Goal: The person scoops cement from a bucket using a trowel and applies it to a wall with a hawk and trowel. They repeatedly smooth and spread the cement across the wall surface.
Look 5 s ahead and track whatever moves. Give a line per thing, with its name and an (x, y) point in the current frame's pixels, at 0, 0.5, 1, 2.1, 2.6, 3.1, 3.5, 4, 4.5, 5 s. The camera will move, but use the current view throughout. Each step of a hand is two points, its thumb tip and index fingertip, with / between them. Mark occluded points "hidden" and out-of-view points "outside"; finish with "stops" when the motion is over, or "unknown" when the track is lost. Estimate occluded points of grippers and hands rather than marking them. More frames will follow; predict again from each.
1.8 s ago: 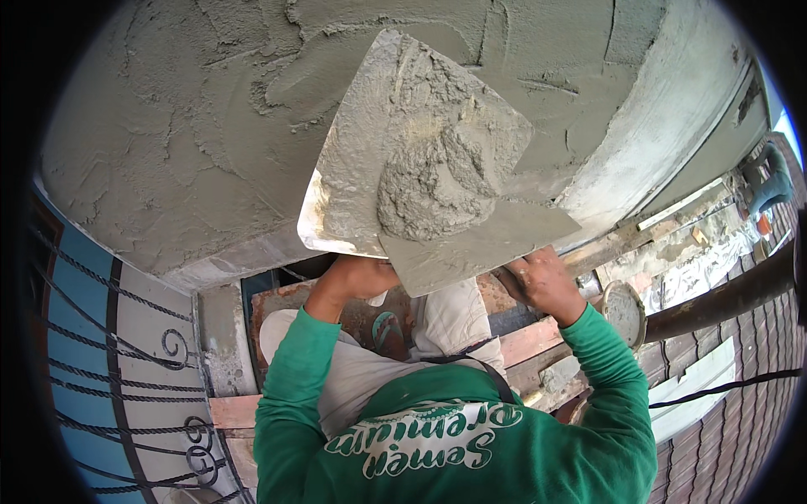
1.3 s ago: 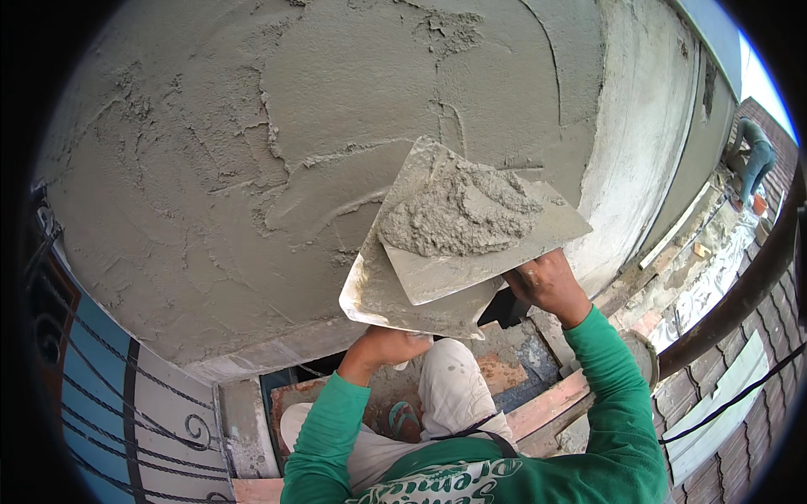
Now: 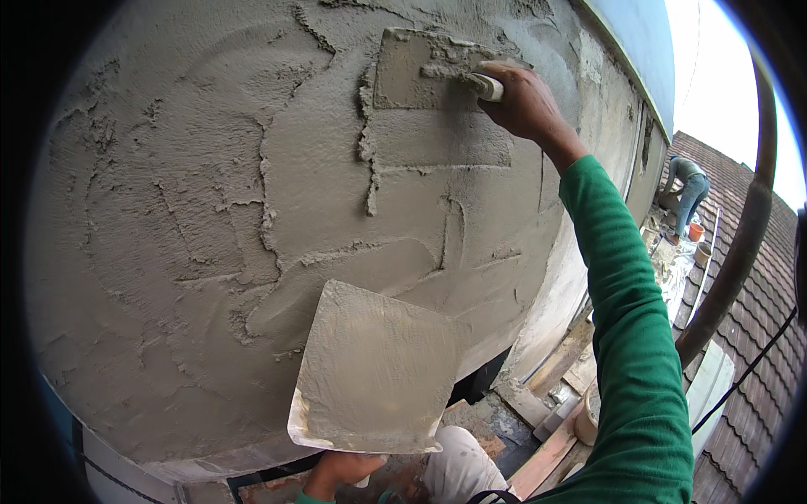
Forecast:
square metal plastering hawk: (376, 372) (381, 377) (326, 407) (287, 450) (285, 457) (262, 482) (247, 502) (312, 467) (312, 462) (325, 465)
rectangular steel finishing trowel: (444, 72) (482, 18) (534, 81) (476, 138) (280, 229) (302, 348) (576, 366) (608, 457) (616, 501) (618, 476)
left hand: (388, 460)/(388, 437) (390, 465)/(391, 440) (342, 490)/(340, 472) outside outside outside outside outside outside outside
right hand: (483, 96)/(475, 71) (485, 11)/(476, 6) (543, 89)/(545, 95) (481, 144)/(477, 150) (296, 271)/(309, 252) (329, 368)/(325, 344) (575, 374)/(583, 365) (616, 471)/(620, 470) (618, 503)/outside (611, 482)/(619, 483)

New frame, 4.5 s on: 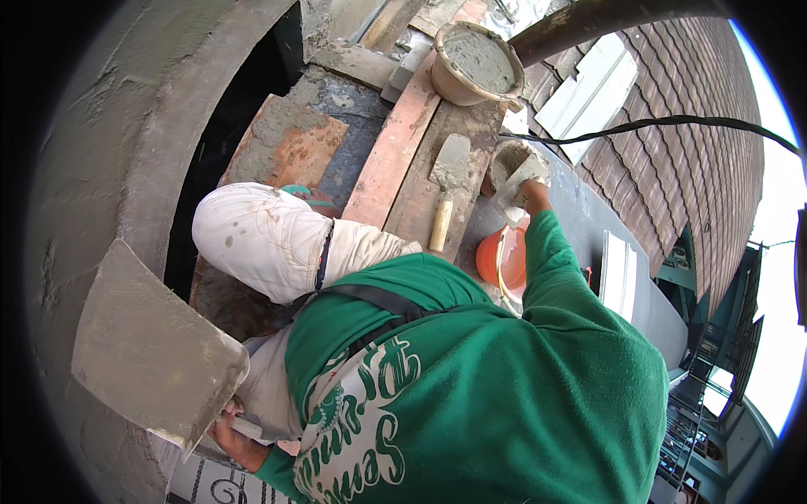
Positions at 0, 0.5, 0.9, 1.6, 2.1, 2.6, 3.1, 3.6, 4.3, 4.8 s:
square metal plastering hawk: (158, 346) (160, 348) (162, 351) (164, 351) (168, 367) (156, 313) (206, 193) (268, 154) (297, 132) (321, 117)
rectangular steel finishing trowel: (520, 186) (517, 159) (529, 167) stops
wooden-handled scooping trowel: (446, 189) (446, 189) (446, 188) (501, 96) (493, 104) (476, 166) (536, 112) (489, 142) stops
large bucket of cement: (478, 66) (478, 66) (478, 66) (471, 59) (464, 73) (456, 117) stops
left hand: (225, 413)/(217, 398) (229, 413)/(225, 402) (231, 412)/(231, 405) (235, 402)/(230, 395) (239, 411)/(231, 402) (225, 392)/(212, 374) (258, 303)/(248, 278) (310, 250)/(301, 228) (335, 219)/(329, 194) (352, 199)/(355, 186)
right hand: (522, 182)/(520, 183) (506, 156)/(517, 158) (430, 205)/(452, 201) (493, 80)/(490, 84) (480, 87)/(479, 89) (464, 164)/(465, 169) (545, 117)/(550, 118) (479, 146)/(490, 144) (489, 145)/(493, 148) (505, 146)/(512, 151)

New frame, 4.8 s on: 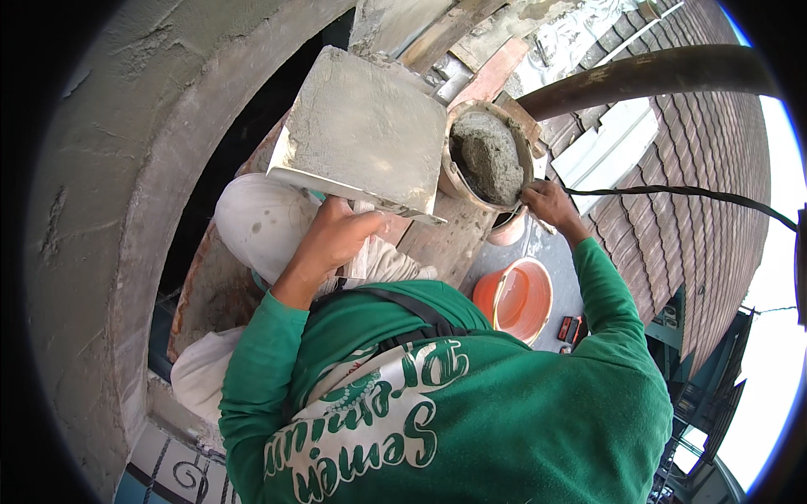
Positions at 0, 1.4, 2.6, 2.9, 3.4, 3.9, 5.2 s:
square metal plastering hawk: (363, 134) (270, 175) (247, 223) (245, 224) (239, 242) (240, 249) (230, 256)
rectangular steel finishing trowel: (546, 224) (546, 224) hidden hidden hidden (520, 211) (405, 239)
wooden-handled scooping trowel: (514, 184) (506, 165) stops
small cement-stained empty bucket: (507, 227) (507, 227) (547, 232) (531, 221) stops
left hand: (378, 220)/(382, 207) (279, 294)/(274, 258) (257, 329)/(252, 299) (258, 333)/(244, 290) (261, 348)/(249, 311) (266, 353)/(261, 332) (270, 355)/(261, 335)
right hand: (525, 193)/(530, 198) (564, 203)/(564, 207) (548, 240)/(550, 250) (514, 228)/(520, 232) (493, 197)/(490, 200) (500, 209)/(496, 213) (398, 197)/(404, 189)

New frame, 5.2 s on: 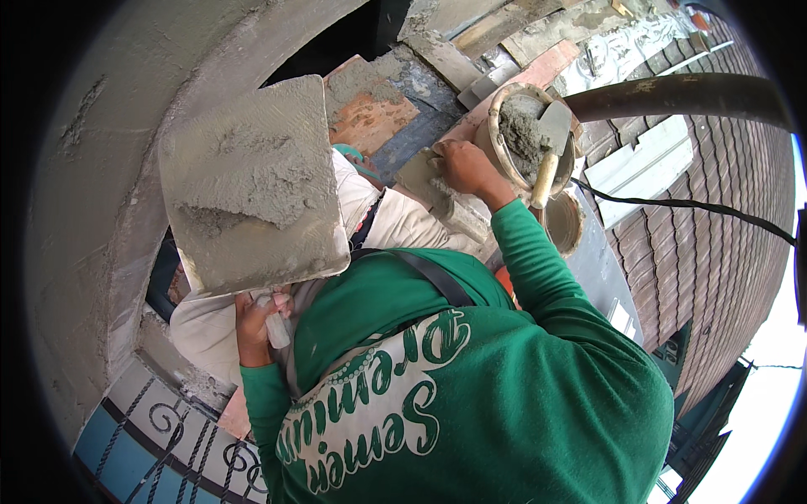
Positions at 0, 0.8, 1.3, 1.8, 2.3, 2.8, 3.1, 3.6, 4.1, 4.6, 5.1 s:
square metal plastering hawk: (255, 189) (238, 206) (201, 237) (174, 277) (107, 270) (92, 283) (106, 244) (108, 226) (86, 222) (67, 226) (67, 231)
rectangular steel finishing trowel: (444, 199) (459, 185) (392, 61) (164, 155) (188, 222) (100, 213) hidden hidden hidden hidden hidden
left hand: (277, 300)/(271, 278) (281, 298)/(278, 276) (267, 301)/(264, 285) (242, 323)/(233, 301) (221, 322)/(204, 306) (182, 306)/(153, 282) (190, 283)/(167, 269) (184, 270)/(174, 258) (163, 269)/(146, 252) (141, 266)/(132, 252) (144, 273)/(134, 260)
right hand: (437, 164)/(444, 158) (465, 206)/(469, 199) (422, 27)/(395, 45) (232, 185)/(215, 140) (236, 230)/(203, 227) (137, 214)/(93, 232) (91, 169)/(57, 175) unknown

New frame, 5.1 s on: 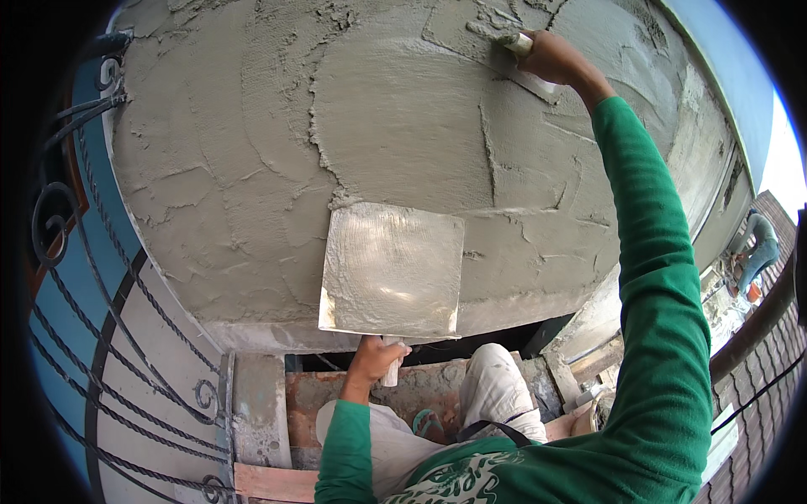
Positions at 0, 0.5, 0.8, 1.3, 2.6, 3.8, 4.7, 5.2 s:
square metal plastering hawk: (392, 271) (391, 278) (399, 292) (498, 335) (554, 360) (562, 377) (571, 381) (563, 365)
rectangular steel finishing trowel: (494, 44) (569, 94) (570, 122) (643, 377) (561, 447) stops
wooden-handled scooping trowel: hidden hidden hidden (620, 414) (619, 434) (609, 445) (610, 381) (634, 419)
left hand: (404, 347)/(403, 336) (399, 358)/(396, 348) (402, 370)/(405, 360) (463, 395)/(471, 380) (539, 398)/(543, 386) (542, 413)/(546, 411) (554, 414)/(557, 413) (544, 414)/(548, 406)
right hand: (520, 63)/(516, 46) (583, 116)/(583, 99) (575, 129)/(577, 118) (650, 389)/(654, 380) (613, 441)/(621, 447) (606, 444)/(607, 451) (610, 400)/(616, 396) (634, 430)/(637, 435)

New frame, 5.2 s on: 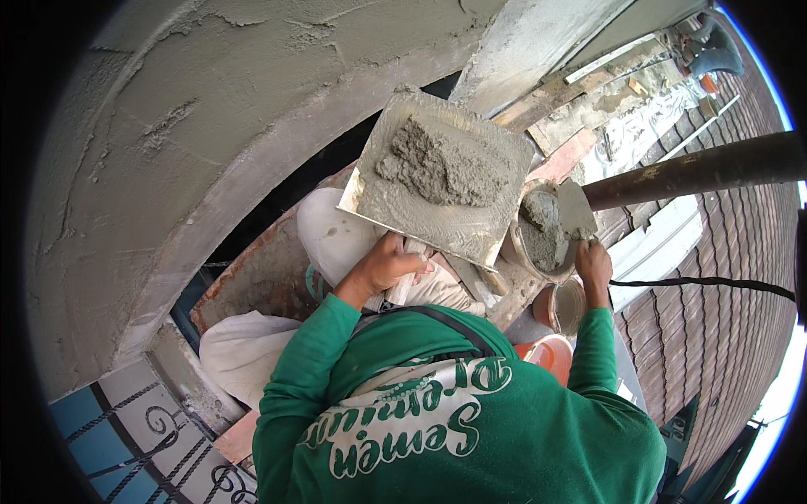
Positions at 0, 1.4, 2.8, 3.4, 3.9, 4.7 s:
square metal plastering hawk: (438, 176) (231, 278) (93, 142) hidden hidden hidden
rectangular steel finishing trowel: (477, 280) (424, 129) hidden hidden hidden hidden
left hand: (427, 265)/(432, 248) (286, 347)/(279, 328) (154, 241)/(130, 185) (78, 258)/(70, 228) (54, 244)/(49, 211) unknown
right hand: (584, 241)/(590, 246) (465, 98)/(435, 116) unknown

